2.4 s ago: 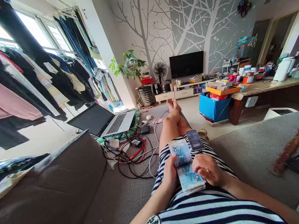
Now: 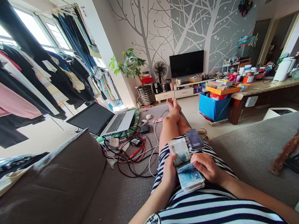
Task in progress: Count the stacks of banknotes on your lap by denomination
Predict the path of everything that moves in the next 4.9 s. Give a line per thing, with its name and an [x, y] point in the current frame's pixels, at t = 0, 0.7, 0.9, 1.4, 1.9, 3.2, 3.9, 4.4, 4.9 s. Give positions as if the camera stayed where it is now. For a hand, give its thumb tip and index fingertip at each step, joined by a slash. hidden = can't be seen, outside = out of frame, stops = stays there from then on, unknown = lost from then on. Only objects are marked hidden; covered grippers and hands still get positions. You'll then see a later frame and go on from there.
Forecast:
right hand: [195, 164]/[194, 170] [194, 164]/[194, 170] [194, 163]/[194, 169] [194, 164]/[194, 170] [194, 164]/[194, 170] [199, 167]/[194, 173] [189, 156]/[196, 161] [192, 159]/[195, 164] [196, 167]/[194, 173]

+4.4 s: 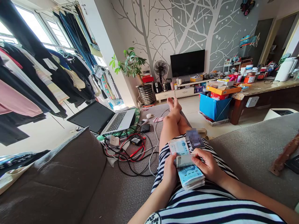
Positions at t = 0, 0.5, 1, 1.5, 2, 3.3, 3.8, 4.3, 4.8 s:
right hand: [192, 158]/[195, 163] [196, 167]/[194, 173] [195, 167]/[195, 173] [195, 167]/[194, 173] [196, 168]/[195, 174] [198, 168]/[195, 175] [190, 162]/[198, 167] [190, 155]/[197, 161] [193, 163]/[194, 167]

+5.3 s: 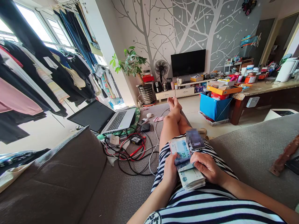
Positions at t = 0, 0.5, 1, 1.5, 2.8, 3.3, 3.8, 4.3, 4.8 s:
right hand: [195, 164]/[193, 169] [195, 164]/[194, 170] [195, 164]/[195, 170] [200, 168]/[197, 174] [192, 155]/[195, 159] [195, 165]/[192, 170] [194, 166]/[191, 169] [195, 166]/[193, 171] [201, 167]/[195, 174]

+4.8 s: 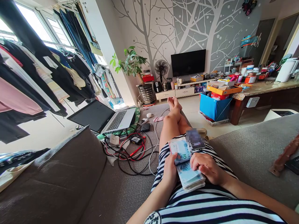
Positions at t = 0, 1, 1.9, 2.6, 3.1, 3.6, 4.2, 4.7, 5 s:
right hand: [201, 168]/[195, 174] [191, 159]/[196, 164] [195, 162]/[193, 164] [198, 165]/[195, 171] [191, 156]/[198, 161] [191, 155]/[197, 161] [196, 163]/[194, 167] [196, 163]/[193, 167] [196, 164]/[195, 170]

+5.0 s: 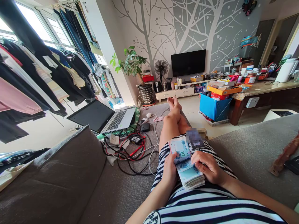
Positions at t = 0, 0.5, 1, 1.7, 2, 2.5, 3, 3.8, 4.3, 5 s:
right hand: [196, 164]/[195, 170] [191, 153]/[194, 159] [182, 155]/[189, 152] [186, 151]/[193, 156] [188, 152]/[195, 157] [193, 163]/[192, 165] [195, 170]/[195, 174] [189, 154]/[196, 159] [191, 159]/[193, 163] [196, 177]/[192, 175]

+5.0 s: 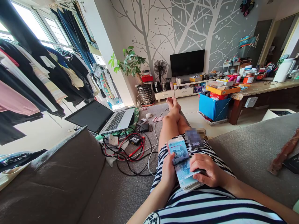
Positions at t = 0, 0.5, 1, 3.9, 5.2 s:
right hand: [195, 177]/[192, 175] [194, 176]/[192, 176] [195, 176]/[193, 177] [194, 166]/[192, 171] [194, 166]/[192, 172]

